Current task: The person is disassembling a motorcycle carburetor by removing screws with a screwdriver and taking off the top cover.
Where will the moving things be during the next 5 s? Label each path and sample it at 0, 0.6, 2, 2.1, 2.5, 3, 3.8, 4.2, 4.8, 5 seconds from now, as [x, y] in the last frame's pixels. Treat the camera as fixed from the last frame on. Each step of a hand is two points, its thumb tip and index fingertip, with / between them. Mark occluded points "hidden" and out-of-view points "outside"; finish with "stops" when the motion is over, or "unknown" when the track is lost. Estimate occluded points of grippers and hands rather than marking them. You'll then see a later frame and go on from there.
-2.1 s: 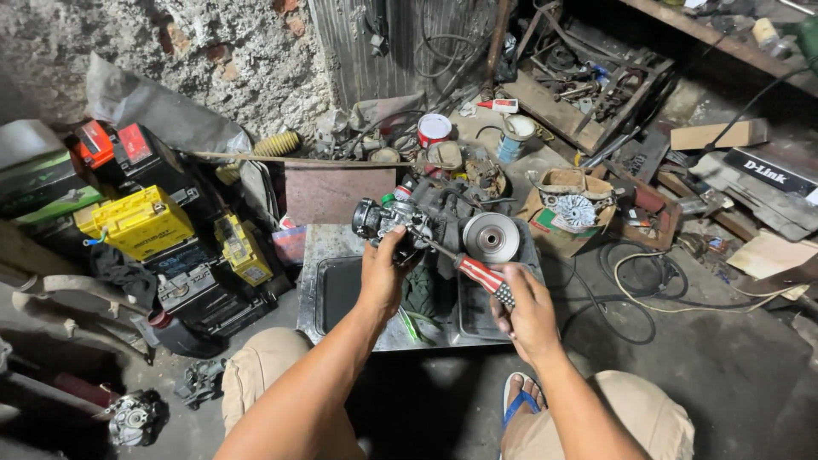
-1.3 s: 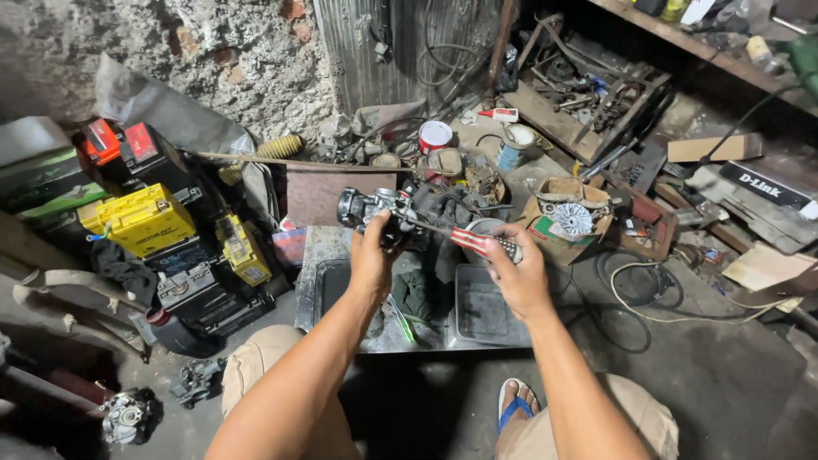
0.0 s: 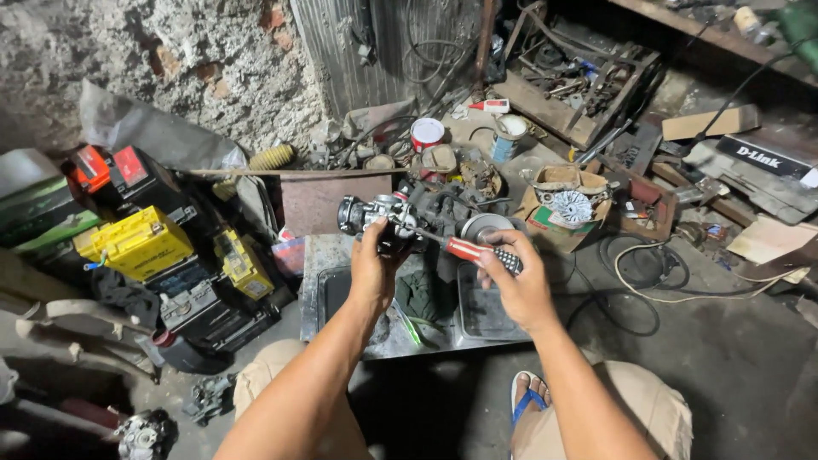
right hand: [483, 253]/[488, 240] [475, 268]/[482, 249] [470, 269]/[474, 249] [485, 259]/[472, 253] [471, 273]/[485, 251] [480, 264]/[482, 247] [474, 267]/[478, 252] [475, 267]/[480, 237] [485, 258]/[483, 241] [473, 270]/[490, 239]

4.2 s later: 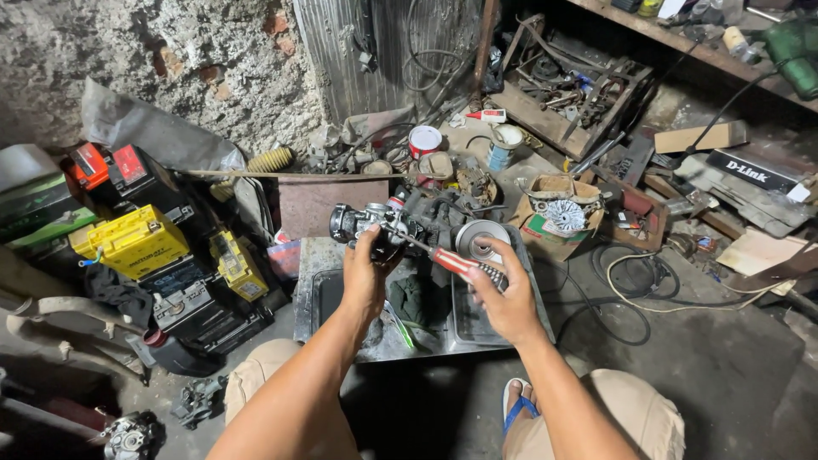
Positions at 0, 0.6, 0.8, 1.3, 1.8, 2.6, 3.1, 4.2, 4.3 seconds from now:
right hand: [470, 269]/[476, 240] [480, 261]/[479, 244] [468, 273]/[485, 242] [472, 267]/[490, 234] [481, 260]/[482, 239] [468, 271]/[489, 241] [466, 273]/[490, 240] [475, 268]/[491, 248] [475, 267]/[488, 251]

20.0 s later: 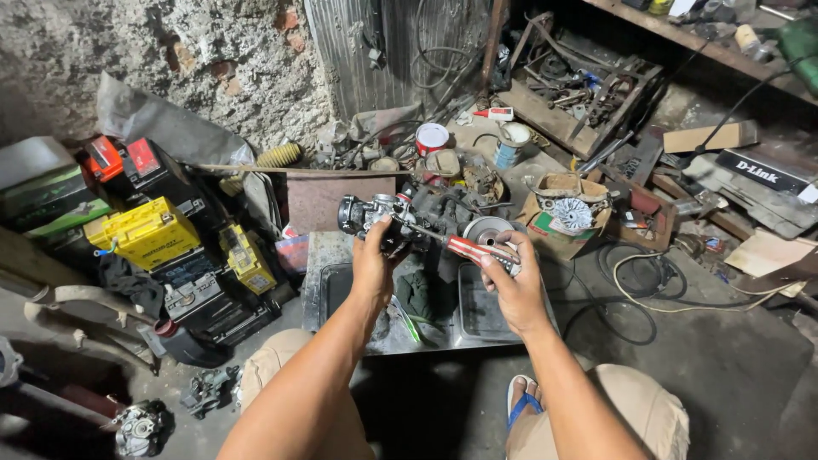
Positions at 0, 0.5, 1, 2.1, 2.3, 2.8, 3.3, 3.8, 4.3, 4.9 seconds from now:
right hand: [484, 256]/[499, 239] [485, 254]/[499, 235] [481, 261]/[490, 240] [485, 257]/[489, 235] [481, 261]/[493, 238] [480, 261]/[493, 240] [485, 256]/[495, 234] [490, 252]/[493, 240] [508, 244]/[491, 241] [500, 246]/[491, 239]

